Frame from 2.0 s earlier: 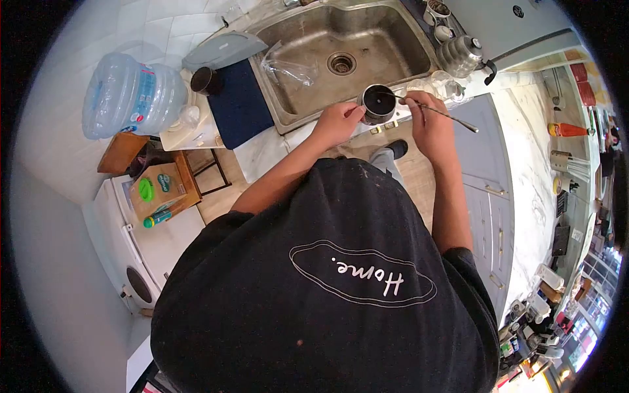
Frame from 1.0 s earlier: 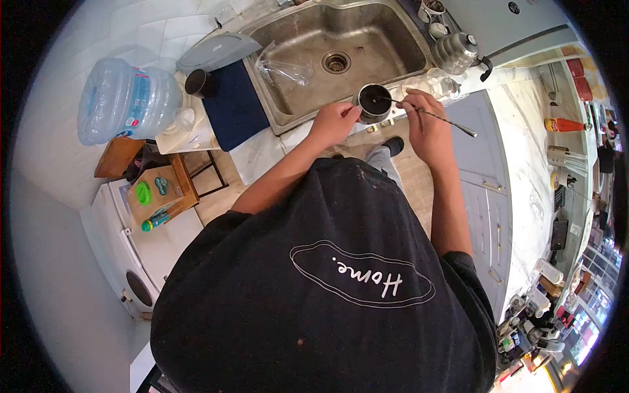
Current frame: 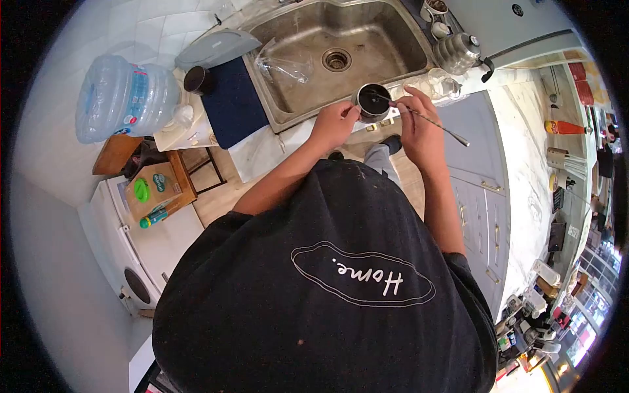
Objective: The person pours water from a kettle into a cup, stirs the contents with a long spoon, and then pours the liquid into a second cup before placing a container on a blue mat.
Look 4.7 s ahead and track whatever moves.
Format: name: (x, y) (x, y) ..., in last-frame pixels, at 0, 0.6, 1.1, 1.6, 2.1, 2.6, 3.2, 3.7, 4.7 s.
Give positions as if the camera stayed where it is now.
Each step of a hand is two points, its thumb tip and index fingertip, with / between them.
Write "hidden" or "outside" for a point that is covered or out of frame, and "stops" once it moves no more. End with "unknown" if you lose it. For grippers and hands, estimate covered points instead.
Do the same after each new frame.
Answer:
long twisted metal bar spoon: (421, 116) (426, 119) (422, 119) (419, 117) (419, 115) (421, 115) (426, 128) (420, 134) (418, 123)
right hand: (400, 107)/(400, 104) (409, 111)/(407, 106) (405, 111)/(401, 107) (401, 108)/(396, 105) (402, 106)/(397, 104) (406, 108)/(402, 105) (411, 117)/(409, 114) (403, 122)/(403, 116) (400, 113)/(399, 109)

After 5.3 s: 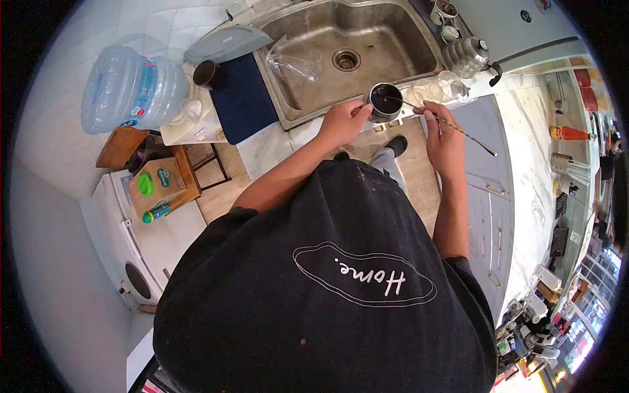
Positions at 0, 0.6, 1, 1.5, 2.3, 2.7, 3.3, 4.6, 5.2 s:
long twisted metal bar spoon: (439, 120) (439, 120) (440, 121) (438, 115) (445, 119) (444, 117) (441, 117) (439, 106) (444, 112)

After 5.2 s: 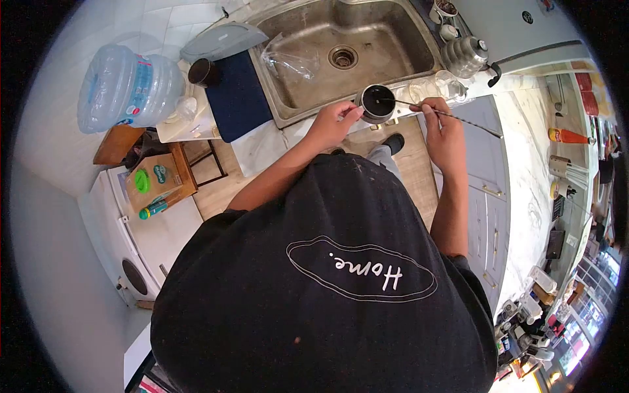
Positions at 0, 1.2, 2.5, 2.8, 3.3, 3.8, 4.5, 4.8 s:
long twisted metal bar spoon: (439, 113) (437, 113) (429, 100) (431, 103) (434, 96) (437, 92) (435, 94) (438, 104)
right hand: (425, 105)/(418, 109) (420, 107)/(416, 110) (413, 98)/(412, 97) (414, 103)/(412, 98) (417, 96)/(415, 91) (420, 92)/(417, 90) (418, 94)/(414, 91) (419, 102)/(416, 97)

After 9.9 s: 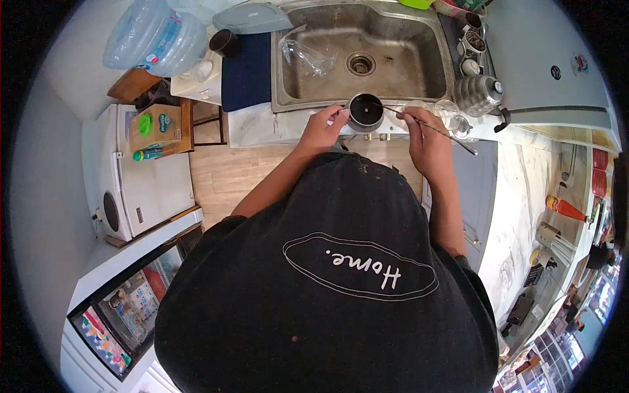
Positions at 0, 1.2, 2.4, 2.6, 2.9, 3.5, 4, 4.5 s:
long twisted metal bar spoon: (425, 124) (419, 131) (406, 146) (402, 151) (406, 149) (402, 147) (404, 145) (410, 145)
right hand: (405, 118)/(405, 113) (402, 122)/(402, 118) (393, 134)/(392, 125) (389, 137)/(388, 128) (394, 137)/(392, 130) (389, 134)/(387, 126) (396, 131)/(390, 124) (398, 132)/(395, 127)

